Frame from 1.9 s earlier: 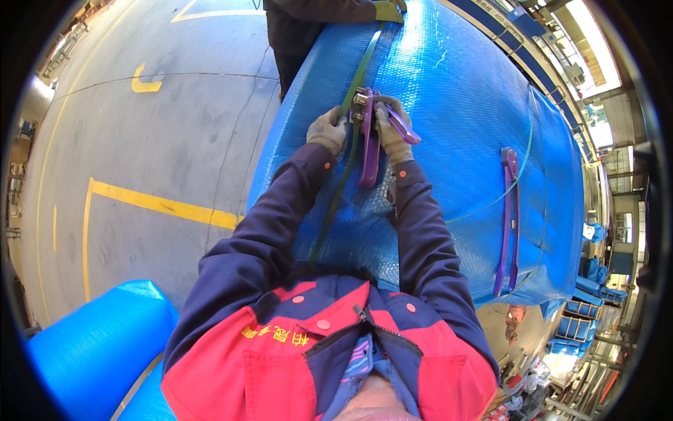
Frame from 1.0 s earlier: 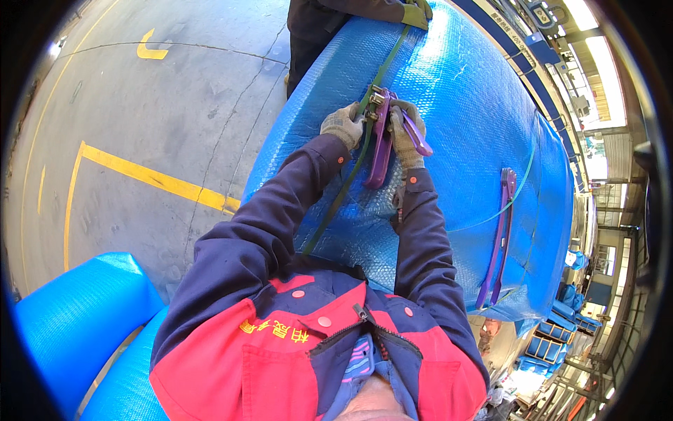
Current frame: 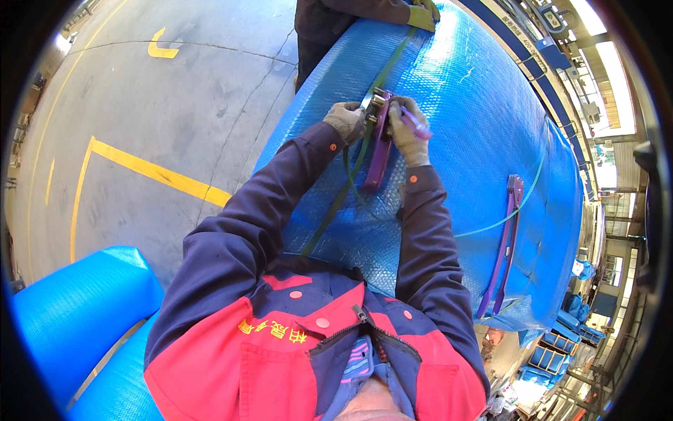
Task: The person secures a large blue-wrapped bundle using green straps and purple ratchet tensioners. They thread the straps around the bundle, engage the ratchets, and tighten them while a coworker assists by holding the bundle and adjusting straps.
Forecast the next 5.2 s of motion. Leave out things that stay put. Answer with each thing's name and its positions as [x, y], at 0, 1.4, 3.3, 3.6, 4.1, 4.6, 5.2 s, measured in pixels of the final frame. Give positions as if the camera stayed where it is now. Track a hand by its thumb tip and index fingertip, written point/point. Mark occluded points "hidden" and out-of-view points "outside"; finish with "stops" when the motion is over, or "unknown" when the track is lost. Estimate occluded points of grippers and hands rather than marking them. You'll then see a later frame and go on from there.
green plastic strap: [367, 103] [367, 102] [372, 104] [374, 114] [389, 83] [371, 109] [377, 105]
left hand: [367, 108]/[371, 109] [367, 110]/[364, 107] [374, 113]/[372, 108] [374, 135]/[362, 110] [373, 142]/[359, 109] [377, 141]/[371, 111] [368, 143]/[359, 112]
right hand: [390, 106]/[392, 103] [397, 90]/[398, 94] [380, 95]/[385, 90] [388, 94]/[392, 88] [367, 126]/[379, 118] [363, 122]/[375, 119] [410, 67]/[405, 77]

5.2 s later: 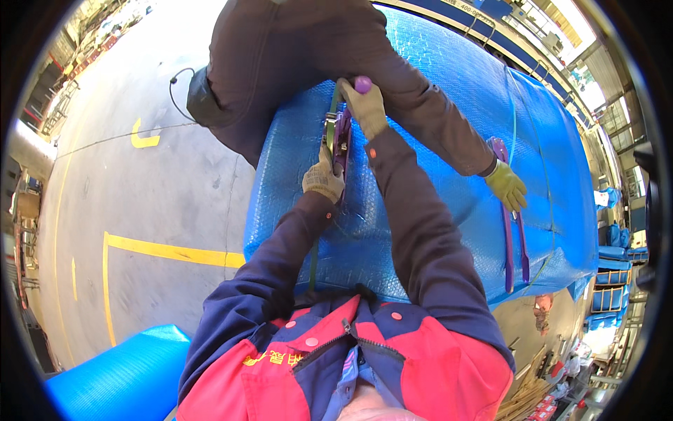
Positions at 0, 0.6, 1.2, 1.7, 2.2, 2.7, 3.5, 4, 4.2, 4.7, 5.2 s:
purple ratchet strap tensioner: [341, 135] [342, 139] [344, 146] [342, 161] [338, 161] [354, 178] [333, 146] [337, 139] [337, 133] [346, 138] [349, 134]
green plastic strap: [330, 132] [332, 136] [320, 202] [320, 202] [318, 205] [376, 170] [328, 144] [333, 125] stops
left hand: [337, 169]/[320, 144] [341, 164]/[327, 151] [309, 221]/[307, 192] [317, 252]/[307, 230] [315, 250]/[312, 243] [307, 178]/[297, 157] [342, 154]/[341, 147] [355, 174]/[339, 151] [357, 174]/[336, 149] [353, 167]/[336, 148] [351, 167]/[337, 144]
right hand: [339, 86]/[341, 97] [337, 99]/[343, 104] [321, 178]/[328, 157] [329, 175]/[333, 152] [323, 171]/[330, 152] [380, 202]/[391, 170] [322, 234]/[329, 184] [329, 169]/[326, 153] [335, 147]/[331, 133] [325, 162]/[323, 152] [320, 159]/[319, 145]

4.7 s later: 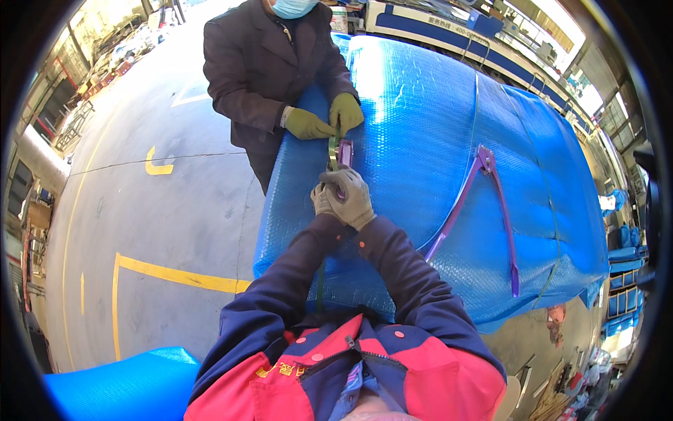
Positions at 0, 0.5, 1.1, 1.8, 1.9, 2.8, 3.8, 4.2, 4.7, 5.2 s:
left hand: [356, 192]/[340, 175] [353, 192]/[339, 170] [350, 197]/[331, 176] [340, 191]/[329, 180] [340, 191]/[329, 180] [345, 189]/[334, 178] [354, 194]/[341, 176] stops
right hand: [327, 185]/[324, 176] [323, 183]/[321, 170] [372, 166]/[380, 146] [346, 203]/[355, 187] [347, 206]/[356, 189] [319, 189]/[319, 173] [325, 178]/[322, 168] [328, 169]/[323, 160] [324, 186]/[319, 178] [325, 169]/[325, 159]

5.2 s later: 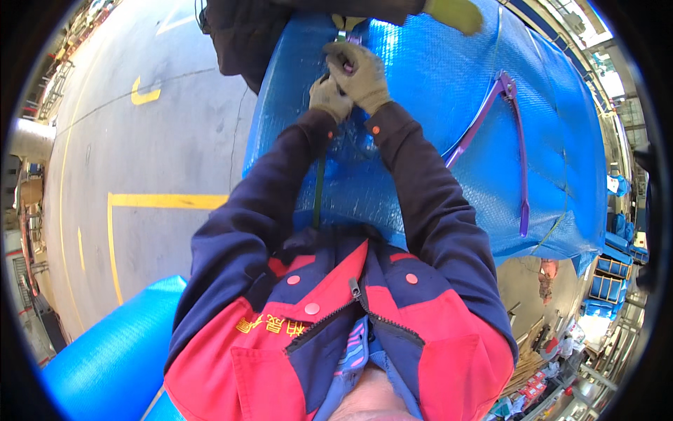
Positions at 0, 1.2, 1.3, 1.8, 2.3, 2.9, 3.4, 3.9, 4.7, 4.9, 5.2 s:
purple ratchet strap tensioner: [348, 55] [346, 70] [349, 67] [350, 57] [351, 59] [328, 65] [330, 61] [327, 57] [339, 63] stops
green plastic strap: [320, 179] [329, 122] [336, 45] stops
left hand: [358, 92]/[349, 71] [324, 175]/[313, 168] [328, 145]/[311, 125] [367, 95]/[349, 66] [354, 91]/[345, 73] [332, 77]/[323, 65] [330, 77]/[318, 70] [325, 75]/[308, 71] [336, 81]/[327, 82] stops
right hand: [329, 61]/[329, 50] [328, 77]/[331, 60] [334, 70]/[339, 54] [336, 65]/[334, 52] [340, 79]/[341, 53] [388, 129]/[409, 102] [461, 131]/[473, 124] [459, 130]/[471, 125] [463, 131]/[476, 127] stops

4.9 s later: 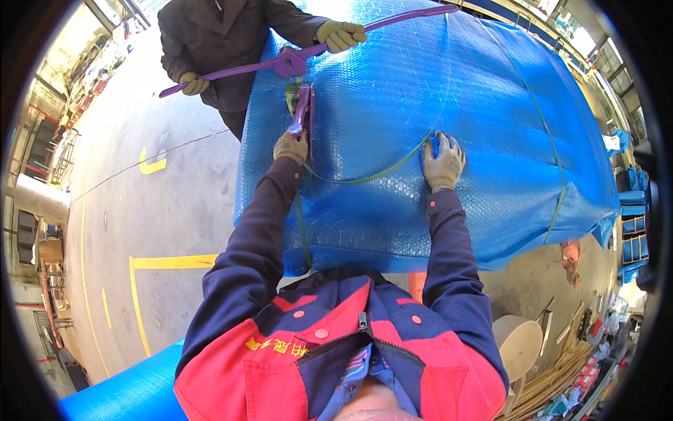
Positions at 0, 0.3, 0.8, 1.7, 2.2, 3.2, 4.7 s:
purple ratchet strap tensioner: [303, 111] [303, 111] [303, 111] [301, 112] [291, 111] [312, 112] [349, 130]
green plastic strap: [290, 101] [290, 101] [290, 101] [290, 101] [290, 101] [288, 108] [319, 139]
left hand: [303, 130]/[297, 131] [304, 131]/[297, 130] [304, 132]/[298, 129] [303, 130]/[296, 128] [294, 128]/[285, 130] [305, 128]/[308, 127] [302, 124]/[312, 126]
right hand: [428, 141]/[440, 132] [428, 141]/[441, 133] [429, 141]/[441, 134] [403, 149]/[416, 134] [352, 190]/[357, 154] [294, 110]/[314, 120] [364, 156]/[376, 140]

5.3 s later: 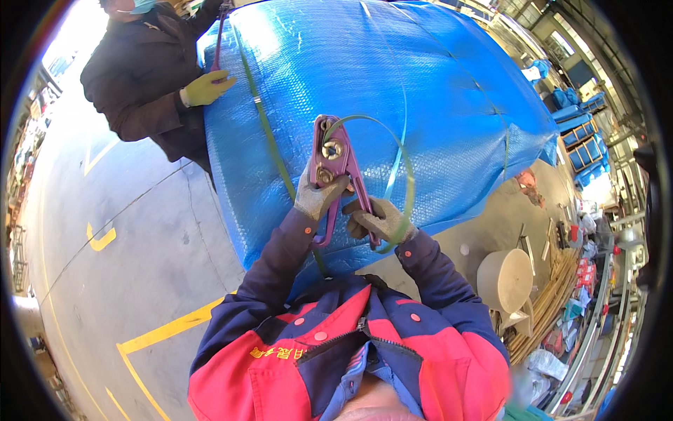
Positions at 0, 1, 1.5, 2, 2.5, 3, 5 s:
purple ratchet strap tensioner: [334, 163] [281, 223] [290, 267] [322, 300] [271, 295] [199, 274] [233, 62]
green plastic strap: [397, 145] [356, 209] [396, 221] [366, 254] [294, 316] [198, 304] [344, 64]
left hand: [347, 186]/[338, 160] [294, 238]/[273, 210] [302, 281]/[269, 246] [315, 310]/[293, 277] [260, 291]/[265, 263] [200, 286]/[202, 269] [206, 79]/[214, 72]
right hand: [357, 215]/[347, 210] [333, 253]/[324, 241] [334, 270]/[333, 230] [353, 288]/[351, 257] [212, 347]/[202, 335] [169, 353]/[165, 341] [434, 38]/[447, 37]

